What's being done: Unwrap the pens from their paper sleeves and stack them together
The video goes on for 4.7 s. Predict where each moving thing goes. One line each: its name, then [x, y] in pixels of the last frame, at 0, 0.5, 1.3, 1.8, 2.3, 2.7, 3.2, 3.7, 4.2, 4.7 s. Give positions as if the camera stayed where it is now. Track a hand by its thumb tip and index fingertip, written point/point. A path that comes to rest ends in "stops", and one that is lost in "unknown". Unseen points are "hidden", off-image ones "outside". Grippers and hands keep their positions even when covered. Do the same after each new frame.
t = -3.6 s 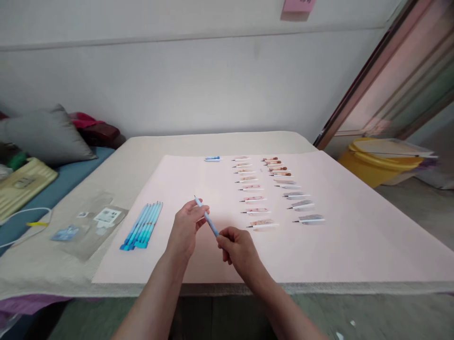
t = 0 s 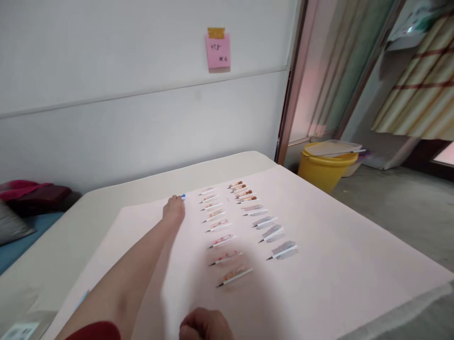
blue pen barrel: [182, 196] [184, 204] [177, 322] outside [127, 323] [116, 335] outside stops
white pen refill: hidden hidden hidden [184, 287] [190, 274] [190, 273] [192, 282] [194, 284] [178, 311] [184, 307]
left hand: [181, 205]/[182, 202] [183, 206]/[182, 207] [168, 306]/[181, 296] [158, 304]/[169, 285] [165, 302]/[164, 302] [155, 292]/[155, 291] [179, 286]/[181, 272] [182, 282]/[182, 266] [171, 268]/[169, 268] [172, 271]/[168, 256]

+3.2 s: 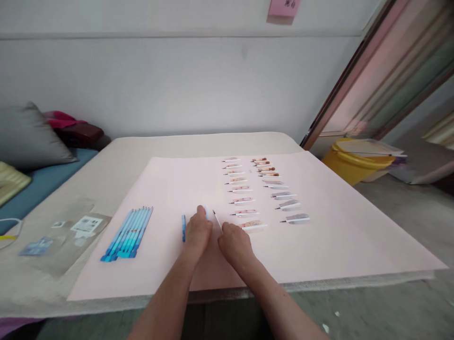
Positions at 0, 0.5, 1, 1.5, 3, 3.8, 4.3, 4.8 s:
light blue pen grip section: [208, 218] [210, 215] [204, 212] [207, 208] [219, 212] [213, 214] [208, 215] [208, 214]
white pen refill: [218, 221] [223, 221] [215, 232] [218, 230] [223, 234] [222, 231] stops
left hand: [205, 222]/[206, 214] [209, 220]/[208, 210] [204, 207]/[202, 206] [207, 208]/[201, 198] [220, 215]/[221, 210] [213, 210]/[213, 208] [208, 208]/[209, 210] [208, 208]/[207, 213]
right hand: [226, 234]/[224, 233] [233, 236]/[230, 238] [229, 250]/[226, 251] [230, 248]/[226, 249] [226, 241]/[222, 241] [226, 235]/[224, 244] [224, 236]/[223, 246] [228, 237]/[225, 246]

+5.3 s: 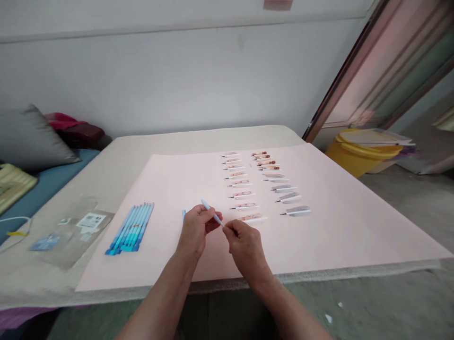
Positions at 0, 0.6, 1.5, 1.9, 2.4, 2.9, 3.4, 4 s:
blue pen barrel: [184, 215] [184, 215] [184, 215] [170, 223] [161, 222] [173, 222] [176, 221] [171, 217]
light blue pen grip section: [211, 211] [214, 211] [178, 205] [147, 205] [153, 205] [166, 202] [148, 205] [164, 215]
white pen refill: [221, 225] [225, 225] [190, 213] [162, 210] [169, 210] [166, 210] [163, 210] [173, 225]
left hand: [213, 207]/[213, 210] [220, 211]/[219, 214] [182, 204]/[179, 206] [151, 204]/[147, 205] [156, 201]/[153, 203] [170, 199]/[166, 201] [153, 204]/[149, 204] [167, 211]/[163, 212]
right hand: [228, 227]/[226, 235] [225, 227]/[226, 233] [212, 223]/[216, 229] [183, 231]/[190, 227] [191, 225]/[189, 226] [197, 224]/[195, 226] [196, 224]/[195, 227] [187, 221]/[186, 225]

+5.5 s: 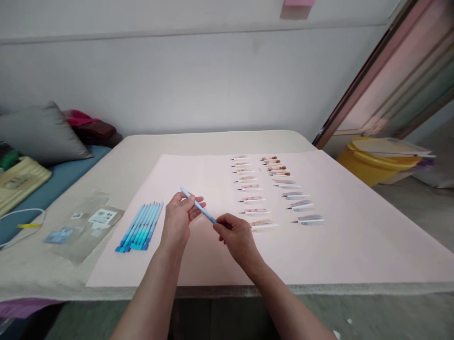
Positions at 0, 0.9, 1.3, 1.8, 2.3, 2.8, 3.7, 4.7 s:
blue pen barrel: [209, 217] [218, 221] [218, 222] [225, 224] [228, 226] [229, 229] [233, 230] [226, 229]
light blue pen grip section: [191, 197] [204, 200] [205, 202] [213, 202] [216, 204] [216, 205] [221, 203] [214, 202]
left hand: [196, 195]/[193, 196] [209, 200]/[209, 200] [213, 202]/[211, 201] [219, 202]/[216, 202] [222, 202]/[219, 201] [223, 203]/[219, 204] [226, 207]/[224, 210] [218, 203]/[219, 202]
right hand: [217, 225]/[215, 227] [218, 228]/[218, 230] [220, 231]/[220, 238] [226, 232]/[226, 240] [229, 233]/[230, 241] [229, 235]/[229, 244] [232, 229]/[228, 238] [226, 247]/[218, 228]

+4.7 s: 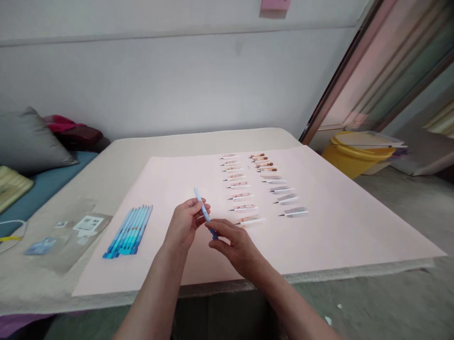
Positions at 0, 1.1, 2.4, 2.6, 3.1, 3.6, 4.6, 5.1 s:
blue pen barrel: [211, 226] [179, 237] hidden hidden hidden hidden hidden hidden
light blue pen grip section: [200, 200] [186, 203] hidden hidden hidden hidden hidden hidden
white pen refill: [250, 222] [250, 222] [250, 222] [250, 222] [250, 222] [250, 222] [238, 229] [230, 226]
left hand: [204, 201]/[206, 200] [187, 212]/[187, 214] [173, 225]/[178, 226] [179, 228]/[185, 230] [190, 219]/[190, 225] [209, 227]/[208, 230] [232, 241]/[232, 241] [234, 235]/[237, 234]
right hand: [212, 244]/[204, 226] [208, 250]/[204, 228] [212, 250]/[212, 254] [213, 250]/[213, 254] [229, 252]/[224, 253] [272, 224]/[266, 218] [253, 233]/[249, 230] [240, 233]/[240, 229]

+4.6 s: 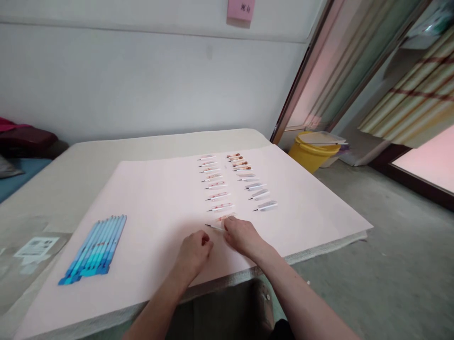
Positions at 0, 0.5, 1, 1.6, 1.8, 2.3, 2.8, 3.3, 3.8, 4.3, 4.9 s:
white pen refill: [216, 229] [208, 227] [204, 225] [201, 220] [193, 230] [198, 228] [205, 228] [202, 229] [191, 221] [188, 219] [187, 218]
white pen tip section: hidden hidden hidden [175, 216] [171, 213] [184, 213] [193, 214] [188, 215] [175, 212] [172, 212] [168, 211]
orange patterned pen barrel: [224, 218] [224, 218] [224, 218] [224, 218] [224, 218] [224, 218] [224, 218] [224, 218] [224, 218] [222, 215] [211, 223]
left hand: [210, 242]/[211, 242] [211, 236]/[214, 234] [207, 227]/[208, 232] [177, 212]/[176, 212] [173, 210]/[173, 210] [185, 210]/[188, 213] [195, 214]/[199, 217] [194, 216]/[194, 219] [182, 215]/[178, 214] [178, 213]/[174, 213] [177, 211]/[171, 213]
right hand: [230, 231]/[227, 228] [218, 233]/[218, 229] [211, 229]/[211, 234] [211, 231]/[211, 234] [207, 238]/[207, 240] [207, 235]/[207, 238] [210, 231]/[207, 234] [210, 231]/[208, 235] [237, 208]/[234, 211] [232, 219]/[230, 220] [218, 226]/[216, 224]

